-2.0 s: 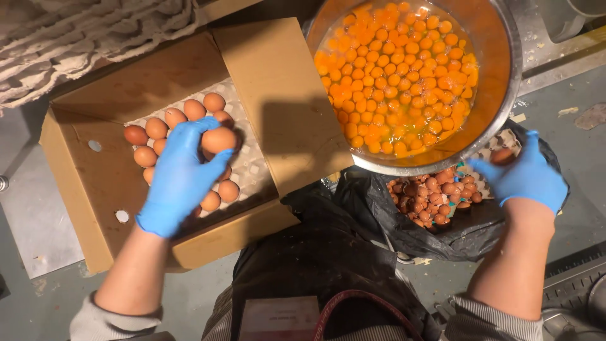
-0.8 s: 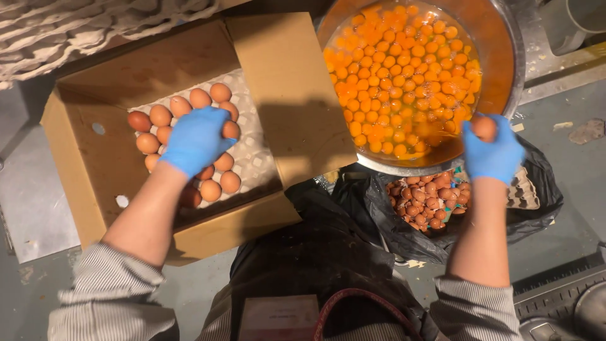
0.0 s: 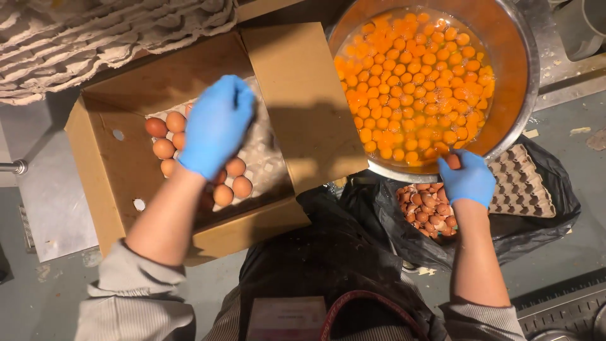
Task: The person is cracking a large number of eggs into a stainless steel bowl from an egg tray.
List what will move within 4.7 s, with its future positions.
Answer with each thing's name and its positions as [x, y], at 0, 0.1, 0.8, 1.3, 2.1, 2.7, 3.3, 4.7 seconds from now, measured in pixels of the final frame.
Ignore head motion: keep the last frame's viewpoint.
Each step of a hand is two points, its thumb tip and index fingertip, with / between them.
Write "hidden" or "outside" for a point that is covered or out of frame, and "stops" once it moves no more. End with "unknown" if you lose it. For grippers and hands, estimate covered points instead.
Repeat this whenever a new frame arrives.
brown egg: [453, 161] [461, 157] [522, 185] hidden hidden hidden hidden hidden
brown egg: [243, 113] [243, 113] [243, 109] [405, 147] [473, 147] hidden hidden hidden
left hand: [251, 97]/[247, 99] [241, 104]/[235, 96] [242, 117]/[238, 104] [373, 153]/[371, 119] [246, 101]/[251, 86] [246, 105]/[251, 83] [244, 104]/[248, 88] [244, 105]/[247, 83]
right hand: [441, 156]/[458, 149] [442, 158]/[464, 151] [499, 175]/[548, 165] [385, 155]/[398, 123] [455, 144]/[471, 136] [471, 153]/[479, 140] [431, 151]/[422, 146] [409, 165]/[398, 158]

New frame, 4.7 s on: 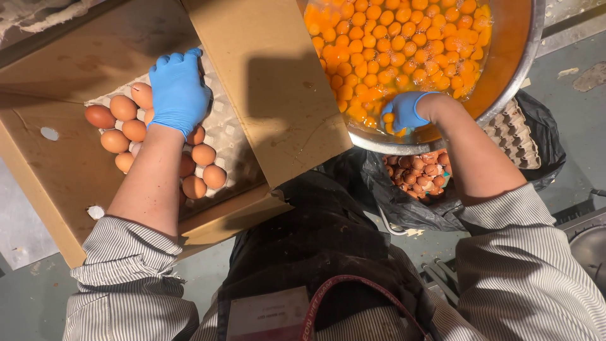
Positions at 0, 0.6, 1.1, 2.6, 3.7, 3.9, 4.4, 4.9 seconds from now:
brown egg: hidden hidden hidden [428, 145] [494, 116] [501, 175] hidden hidden
brown egg: [215, 177] [215, 177] [215, 177] [215, 177] [207, 172] [206, 165] [436, 124] [455, 96]
left hand: [200, 82]/[198, 54] [197, 80]/[196, 50] [199, 80]/[199, 54] [386, 150]/[385, 121] [202, 179]/[205, 174] [217, 183]/[215, 154] [264, 146]/[249, 107] [203, 148]/[199, 141]
right hand: [395, 134]/[383, 126] [447, 85]/[437, 71] [522, 143]/[544, 128] [423, 117]/[438, 99] [467, 108]/[495, 102] [467, 163]/[517, 125] [418, 123]/[438, 105] [438, 96]/[465, 86]

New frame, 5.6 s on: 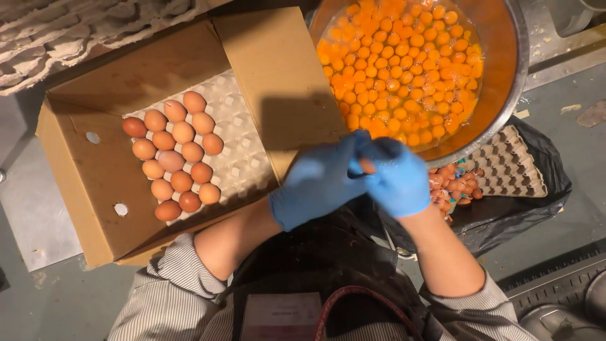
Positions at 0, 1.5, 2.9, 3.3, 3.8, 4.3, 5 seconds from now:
brown egg: [212, 144] [428, 149] hidden hidden hidden hidden hidden
brown egg: [203, 123] [203, 123] [443, 145] [468, 130] [511, 158] hidden hidden
brown egg: [194, 101] [194, 101] [194, 101] [207, 109] [234, 100] [431, 148] [457, 129]
left hand: [368, 172]/[365, 133] [338, 158]/[317, 101] [359, 159]/[350, 116] [202, 122]/[201, 87] [244, 119]/[225, 89] [267, 127]/[260, 118] [190, 117]/[185, 113]
right hand: [369, 168]/[373, 142] [400, 150]/[415, 125] [404, 150]/[424, 127] [441, 131]/[463, 121] [479, 159]/[519, 141] [422, 144]/[437, 133] [440, 132]/[469, 118]

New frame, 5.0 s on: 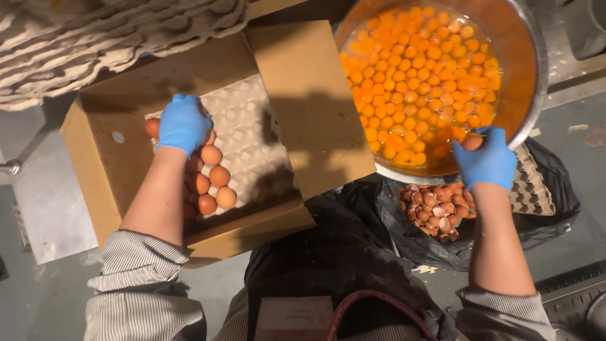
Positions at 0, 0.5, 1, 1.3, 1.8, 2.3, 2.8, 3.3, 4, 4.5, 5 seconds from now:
brown egg: [472, 142] [525, 157] hidden hidden hidden hidden hidden hidden hidden hidden hidden
brown egg: [196, 108] [194, 101] [436, 152] [464, 157] [497, 145] hidden hidden hidden hidden hidden hidden
light brown egg: [208, 136] [208, 136] [208, 136] [201, 128] [190, 115] [402, 176] [466, 155] [488, 160] hidden hidden hidden
brown egg: [211, 154] [211, 154] [211, 154] [211, 154] [211, 154] [211, 154] [209, 147] [207, 137] [459, 167] [455, 118] hidden
brown egg: [219, 175] [219, 175] [219, 175] [219, 175] [219, 175] [219, 175] [219, 175] [219, 175] hidden hidden [285, 150]
left hand: [207, 116]/[201, 112] [205, 108]/[194, 90] [364, 170]/[357, 127] [223, 129]/[215, 124] [204, 122]/[198, 124] [396, 182]/[389, 140] [228, 147]/[215, 141] [219, 146]/[214, 130] [237, 163]/[226, 151] [223, 173]/[219, 163] [296, 165]/[285, 134]
right hand: [452, 144]/[482, 132] [496, 151]/[527, 148] [418, 148]/[434, 130] [445, 160]/[465, 149] [475, 141]/[488, 139] [397, 174]/[419, 137] [449, 156]/[473, 149] [467, 155]/[497, 143] [445, 169]/[462, 157] [440, 116]/[458, 108] [457, 182]/[509, 142]

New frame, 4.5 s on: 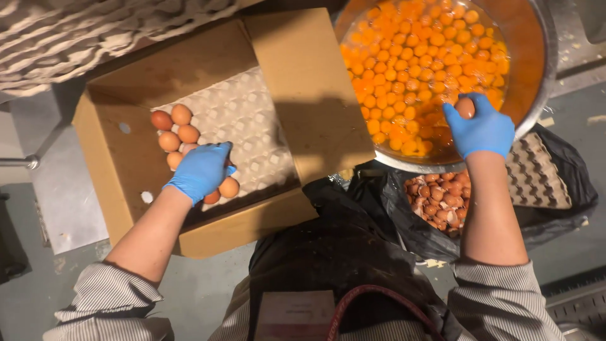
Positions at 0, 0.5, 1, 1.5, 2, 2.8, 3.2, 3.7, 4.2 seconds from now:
brown egg: hidden [291, 140] [463, 155] [468, 120] hidden hidden hidden hidden hidden
light brown egg: [228, 188] [229, 186] [230, 185] [230, 183] [393, 166] [469, 119] [528, 154] hidden hidden
brown egg: [188, 134] [188, 134] [188, 134] [188, 134] [188, 134] [184, 134] [182, 135] [399, 175] [472, 147]
left hand: [231, 166]/[227, 157] [302, 154]/[290, 124] [249, 167]/[243, 152] [229, 187]/[229, 176] [383, 175]/[379, 152] [201, 150]/[197, 122] [183, 137]/[177, 133] [377, 175]/[370, 135] [177, 104]/[172, 102]
right hand: [448, 107]/[467, 98] [466, 172]/[520, 130] [447, 151]/[466, 143] [453, 125]/[476, 121] [389, 168]/[418, 119] [454, 117]/[472, 117] [506, 147]/[542, 140] [391, 172]/[403, 148] [454, 148]/[481, 135]

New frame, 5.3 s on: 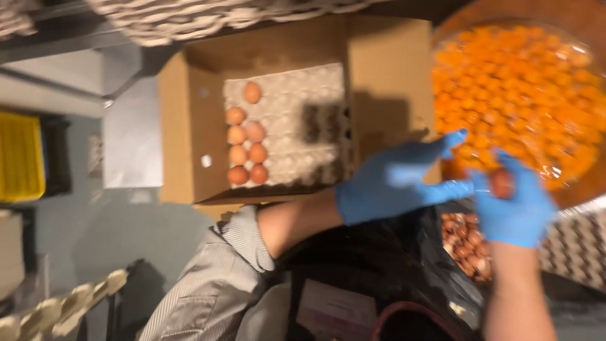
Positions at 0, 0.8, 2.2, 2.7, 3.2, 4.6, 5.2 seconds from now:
reddish brown egg: [501, 183] [541, 163] hidden hidden hidden hidden hidden
brown egg: [252, 92] [233, 80] [554, 155] hidden hidden hidden hidden
brown egg: [235, 116] hidden hidden [399, 160] [519, 207] hidden hidden
pale pinkish egg: [254, 132] [254, 132] [254, 132] [254, 132] hidden [529, 201] [589, 163]
left hand: [457, 189]/[460, 137] [236, 90]/[237, 68] [217, 115]/[212, 112] [378, 171]/[392, 143] [274, 125]/[247, 96] [283, 138]/[275, 114] [241, 154]/[247, 139]
right hand: [474, 182]/[499, 164] [518, 167]/[539, 175] [531, 153]/[549, 151] [473, 206]/[513, 177] [498, 201]/[526, 195] [503, 195]/[529, 187] [554, 161]/[577, 159]

